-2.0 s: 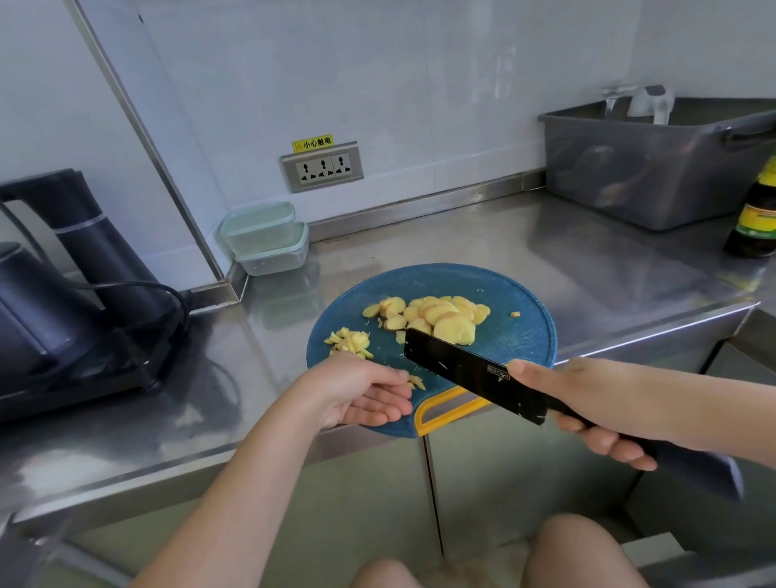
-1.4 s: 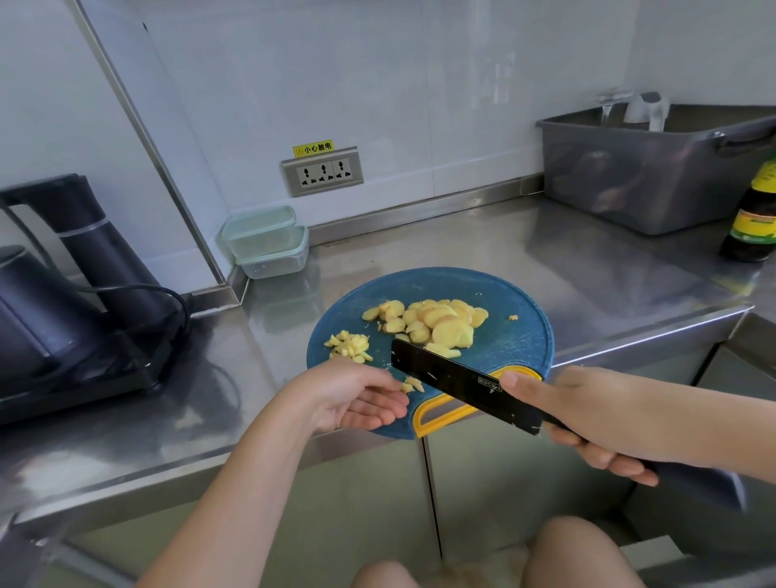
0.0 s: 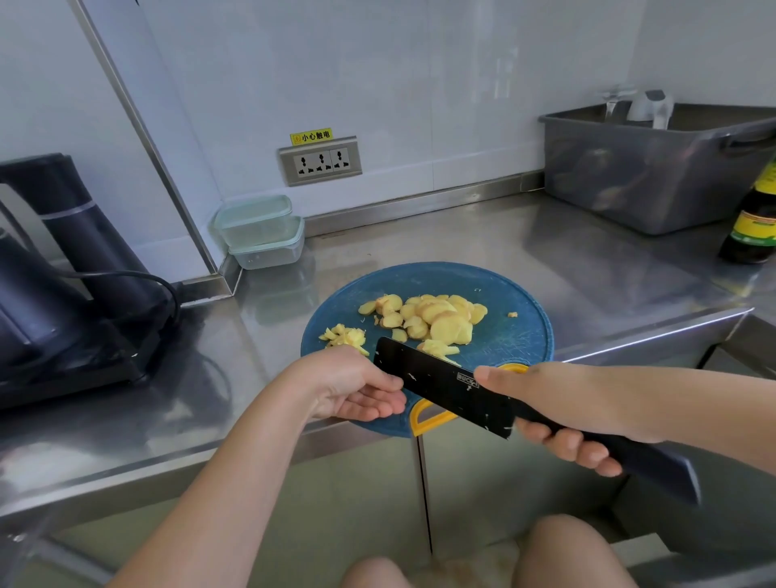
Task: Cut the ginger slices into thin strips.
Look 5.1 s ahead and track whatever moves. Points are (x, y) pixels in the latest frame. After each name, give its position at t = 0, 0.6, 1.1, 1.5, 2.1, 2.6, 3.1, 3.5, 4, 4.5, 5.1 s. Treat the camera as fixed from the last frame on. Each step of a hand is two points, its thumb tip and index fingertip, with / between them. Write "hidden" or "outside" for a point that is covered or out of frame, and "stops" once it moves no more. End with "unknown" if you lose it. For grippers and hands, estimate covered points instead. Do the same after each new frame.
black kitchen knife: (512, 412) (546, 406) (522, 351) (548, 339) (558, 313) (534, 323) (526, 320) (528, 321) (526, 320) (524, 307) (529, 311)
bunch of cut ginger strips: (434, 353) (434, 353) (418, 350) (435, 346) (437, 356) (418, 356) (441, 351) (409, 339) (372, 345) (372, 328) (372, 328)
left hand: (401, 389)/(400, 401) (394, 382)/(399, 401) (440, 402)/(471, 315) (451, 412)/(418, 332) (462, 365)/(454, 320) (419, 370)/(395, 353) (454, 366)/(460, 337) (417, 351)/(412, 356) (391, 344)/(356, 298) (440, 307)/(439, 285) (443, 324)/(442, 309)
right hand: (467, 374)/(541, 434) (499, 372)/(575, 428) (482, 376)/(534, 363) (509, 366)/(568, 344) (538, 311)/(606, 338) (509, 321)/(547, 345) (500, 317)/(539, 339) (502, 318)/(539, 343) (508, 318)/(527, 335) (524, 301)/(539, 270) (527, 300)/(515, 256)

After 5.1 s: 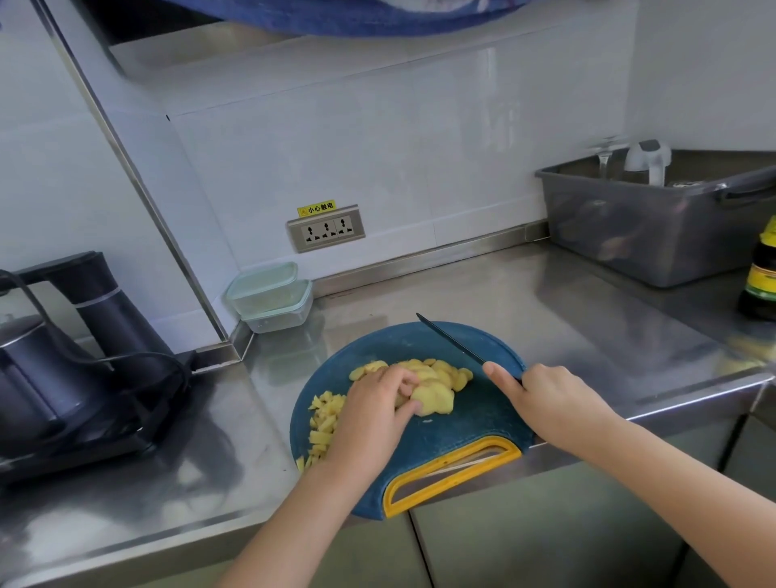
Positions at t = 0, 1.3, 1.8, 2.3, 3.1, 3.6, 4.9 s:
left hand: (423, 397)/(423, 381) (441, 404)/(456, 380) (447, 393)/(463, 375) (444, 398)/(462, 374) (412, 401)/(413, 386) (413, 395)/(412, 390) (425, 402)/(428, 371)
right hand: (512, 370)/(499, 323) (498, 363)/(521, 382) (495, 367)/(513, 379) (489, 362)/(541, 403) (489, 363)/(541, 402) (492, 369)/(504, 372) (491, 369)/(508, 378)

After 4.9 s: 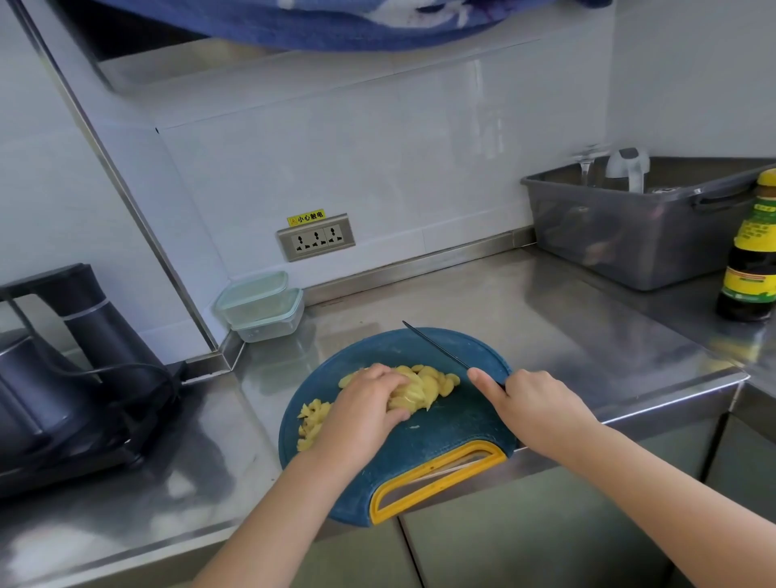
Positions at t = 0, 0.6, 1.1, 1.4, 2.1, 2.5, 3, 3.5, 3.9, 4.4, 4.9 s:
black kitchen knife: (500, 384) (498, 387) (509, 415) (488, 439) (483, 432) (490, 458) (491, 462) (484, 462) (484, 459) (479, 445) (478, 449)
small stack of ginger slices: (410, 395) (404, 409) (373, 450) (371, 449) (380, 444) (385, 442) stops
left hand: (412, 408)/(415, 377) (419, 418)/(408, 396) (376, 437)/(371, 439) (376, 436)/(366, 411) (395, 444)/(378, 422) (400, 438)/(386, 414) (409, 444)/(393, 444) (405, 450)/(400, 442) (408, 458)/(400, 447) (410, 448)/(399, 442) (408, 447)/(397, 445)
right hand: (476, 373)/(495, 382) (472, 367)/(511, 411) (463, 381)/(526, 431) (444, 411)/(511, 454) (441, 400)/(499, 443) (448, 428)/(515, 475) (445, 430)/(511, 477) (442, 428)/(492, 478) (447, 424)/(464, 471) (441, 412)/(504, 462) (437, 417)/(504, 466)

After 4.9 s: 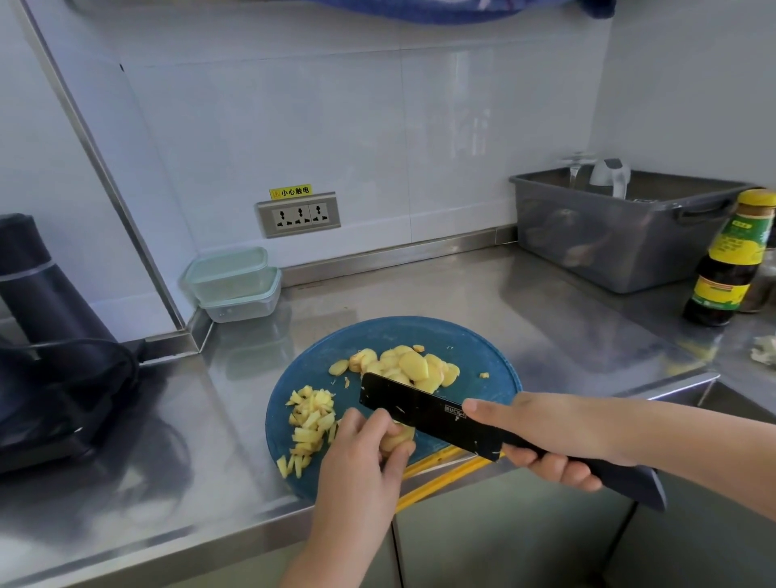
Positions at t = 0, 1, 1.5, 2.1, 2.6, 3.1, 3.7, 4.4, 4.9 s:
black kitchen knife: (503, 440) (477, 432) (486, 438) (484, 441) (479, 447) (463, 457) (428, 436) (453, 431) (462, 430)
left hand: (416, 438)/(406, 436) (413, 442)/(399, 446) (407, 442)/(400, 444) (409, 442)/(404, 440) (407, 445)/(400, 447) (409, 440)/(399, 444) (404, 439)/(398, 438) stops
right hand: (458, 407)/(531, 457) (442, 395)/(499, 451) (445, 398)/(512, 453) (441, 404)/(510, 458) (431, 409)/(496, 458) (418, 426)/(481, 484) (391, 400)/(443, 467) (412, 393)/(467, 444) (418, 389)/(480, 441)

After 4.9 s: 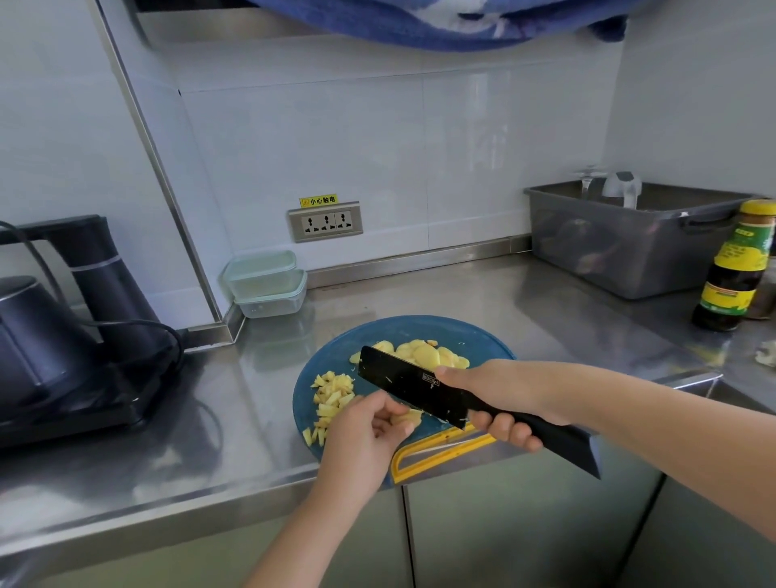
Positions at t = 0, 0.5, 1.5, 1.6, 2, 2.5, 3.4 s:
black kitchen knife: (469, 406) (470, 408) (443, 421) (442, 422) (432, 415) (454, 412) (454, 399)
right hand: (431, 371)/(485, 416) (431, 376)/(485, 418) (406, 400)/(455, 450) (405, 397)/(455, 449) (401, 388)/(444, 443) (417, 384)/(464, 431) (418, 366)/(469, 412)

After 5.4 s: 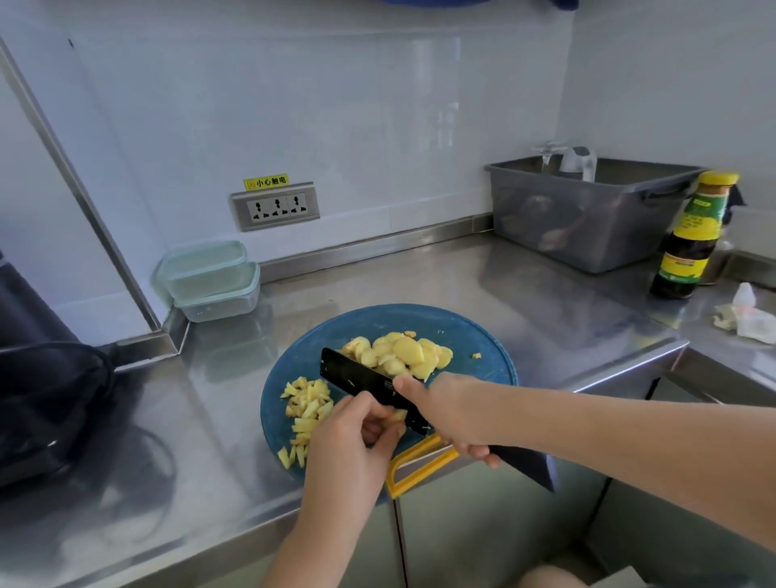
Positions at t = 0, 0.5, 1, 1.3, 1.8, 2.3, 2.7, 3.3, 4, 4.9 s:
black kitchen knife: hidden (444, 423) (408, 405) (430, 411) (441, 401) (446, 402) (445, 410) (436, 417) (418, 418) (462, 412)

